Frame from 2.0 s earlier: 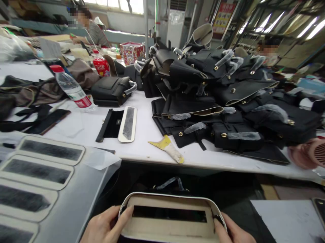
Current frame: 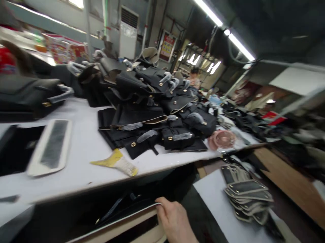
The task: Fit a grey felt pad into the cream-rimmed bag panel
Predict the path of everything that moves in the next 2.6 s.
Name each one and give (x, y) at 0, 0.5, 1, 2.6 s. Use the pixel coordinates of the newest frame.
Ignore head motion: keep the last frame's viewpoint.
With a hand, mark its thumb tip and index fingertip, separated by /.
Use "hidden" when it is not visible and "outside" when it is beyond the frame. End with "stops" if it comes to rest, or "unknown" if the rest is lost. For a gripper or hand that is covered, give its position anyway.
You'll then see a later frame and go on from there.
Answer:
black handbag with cream rim: (127, 228) (121, 235) (113, 242) (126, 238)

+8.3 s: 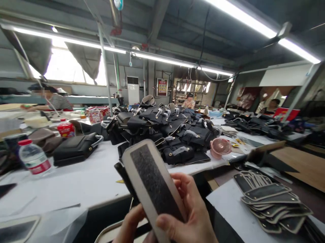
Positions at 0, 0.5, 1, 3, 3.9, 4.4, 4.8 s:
black handbag with cream rim: (113, 233) (113, 233) (113, 233) outside outside outside outside
cream-edged grey felt pad with black flap: (155, 190) (152, 192) (149, 193) (127, 214) (131, 226) (132, 232) (136, 223)
right hand: (161, 221)/(169, 177) (194, 166)/(178, 165) (159, 223)/(157, 168) (142, 214)/(131, 197) unknown

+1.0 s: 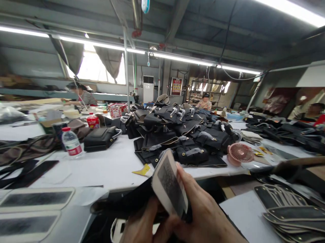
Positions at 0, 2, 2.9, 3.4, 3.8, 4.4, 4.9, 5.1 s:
black handbag with cream rim: (119, 228) (142, 230) (137, 237) (134, 241) (138, 239) (143, 234) (144, 229) (144, 232)
cream-edged grey felt pad with black flap: (170, 186) (145, 203) (146, 214) (147, 220) (151, 212) stops
right hand: (177, 216)/(179, 163) (158, 205)/(148, 188) unknown

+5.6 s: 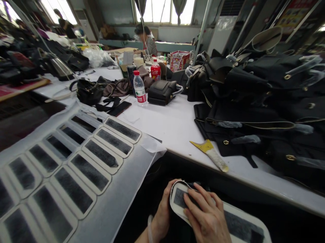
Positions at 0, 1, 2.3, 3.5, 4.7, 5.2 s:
black handbag with cream rim: (211, 226) (221, 236) (212, 229) hidden (210, 217) (214, 219)
cream-edged grey felt pad with black flap: (219, 215) (224, 223) (211, 213) (216, 212) (217, 219) (219, 220)
left hand: (168, 186)/(178, 182) (176, 190)/(177, 184) (184, 203)/(199, 205) (214, 215)/(219, 215) outside/(260, 238) outside/(259, 239)
right hand: (191, 207)/(184, 197) (187, 208)/(184, 199) (207, 192)/(205, 197) unknown

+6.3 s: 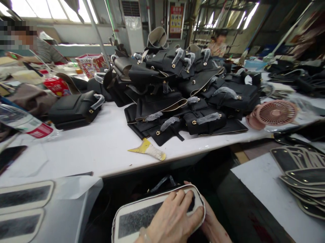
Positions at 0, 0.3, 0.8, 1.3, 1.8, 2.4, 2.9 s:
cream-edged grey felt pad with black flap: (158, 215) (158, 215) (157, 215) (160, 217) (160, 212) (159, 210) (162, 209)
left hand: (197, 226)/(203, 206) (197, 239)/(201, 210) (188, 201)/(196, 194) (193, 187)/(196, 191) (192, 186)/(197, 189) stops
right hand: (190, 188)/(186, 184) (192, 189)/(185, 186) (198, 204)/(195, 191) (199, 204)/(194, 193) (200, 202)/(193, 192) (199, 201)/(192, 191) unknown

